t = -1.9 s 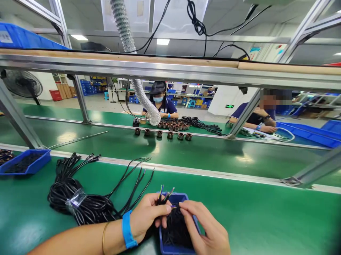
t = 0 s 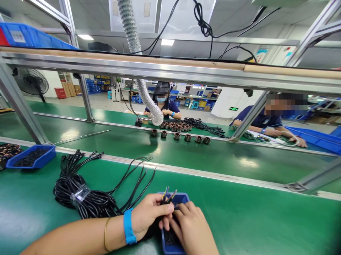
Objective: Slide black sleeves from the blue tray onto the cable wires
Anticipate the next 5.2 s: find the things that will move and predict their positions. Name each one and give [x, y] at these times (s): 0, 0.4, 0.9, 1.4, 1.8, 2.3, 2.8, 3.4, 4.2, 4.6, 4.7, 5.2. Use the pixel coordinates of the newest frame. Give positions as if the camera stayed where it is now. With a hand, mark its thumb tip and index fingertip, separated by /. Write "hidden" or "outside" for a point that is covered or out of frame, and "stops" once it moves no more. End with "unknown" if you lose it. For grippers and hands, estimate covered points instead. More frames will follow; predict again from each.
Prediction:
bunch of black cable ends: [166, 201] [165, 203] [165, 203] [164, 203] [164, 202] [157, 200] [160, 200] [166, 201] [166, 207] [166, 206] [166, 205] [167, 209]
left hand: [178, 208]/[172, 211] [175, 209]/[170, 212] [176, 210]/[170, 214] [177, 210]/[171, 213] [174, 214]/[172, 206] [170, 210]/[167, 210] [176, 214]/[167, 205] [175, 206]/[174, 211] [178, 213]/[175, 220] [178, 211]/[170, 219] [177, 209]/[172, 220] [177, 216]/[174, 224]
right hand: [173, 210]/[173, 216] [178, 207]/[175, 209] [185, 206]/[180, 207] [183, 207]/[179, 209] [181, 211]/[179, 210] outside/[171, 254] [163, 215]/[168, 214] [185, 209]/[182, 213] [188, 211]/[187, 214] [181, 213]/[179, 218] [183, 211]/[182, 217] [186, 210]/[184, 215]

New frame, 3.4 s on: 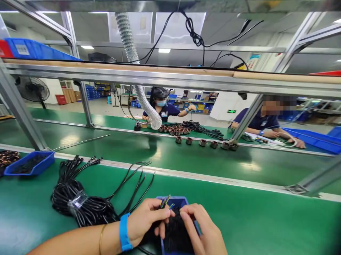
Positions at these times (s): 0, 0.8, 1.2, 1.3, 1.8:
bunch of black cable ends: [163, 206] [163, 213] [163, 211] [163, 211] [164, 214]
left hand: [172, 211]/[172, 217] [175, 218]/[173, 226] [175, 216]/[168, 225] [174, 214]/[170, 226] [174, 221]/[172, 231]

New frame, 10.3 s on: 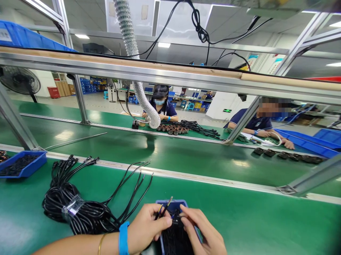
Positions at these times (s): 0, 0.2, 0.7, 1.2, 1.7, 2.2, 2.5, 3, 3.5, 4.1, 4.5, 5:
bunch of black cable ends: [163, 211] [162, 213] [162, 216] [162, 216] [160, 214] [163, 211] [155, 210] [162, 210] [161, 212] [160, 210] [160, 212] [160, 213]
small black sleeve: [178, 215] [178, 216] [180, 220] [177, 224] [171, 224] hidden hidden hidden hidden hidden hidden hidden
left hand: [176, 219]/[168, 221] [175, 224]/[168, 225] [174, 230]/[171, 231] [174, 232]/[170, 234] [172, 229]/[167, 218] [171, 218]/[169, 218] [166, 224]/[169, 209] [171, 220]/[167, 219] [169, 223]/[166, 223] [174, 220]/[165, 222] [174, 223]/[165, 224] [175, 224]/[165, 225]
right hand: [186, 221]/[178, 210] [186, 222]/[178, 217] [188, 226]/[179, 224] [185, 226]/[176, 226] [176, 221]/[172, 220] [179, 246]/[174, 248] [171, 226]/[164, 217] [174, 216]/[169, 219] [183, 220]/[180, 223] [180, 219]/[176, 222] stops

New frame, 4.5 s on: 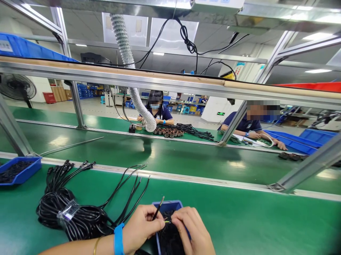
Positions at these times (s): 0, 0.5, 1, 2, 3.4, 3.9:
bunch of black cable ends: [156, 213] [156, 214] [157, 216] [159, 213] [162, 220] [161, 217]
left hand: [169, 223]/[161, 225] [170, 224]/[161, 226] [169, 225]/[163, 228] [166, 216]/[164, 220] [170, 222]/[167, 229] [169, 219]/[164, 225]
right hand: [177, 220]/[172, 222] [175, 221]/[171, 224] [175, 218]/[171, 214] [176, 233]/[171, 240] [176, 223]/[176, 229] [171, 221]/[169, 217]

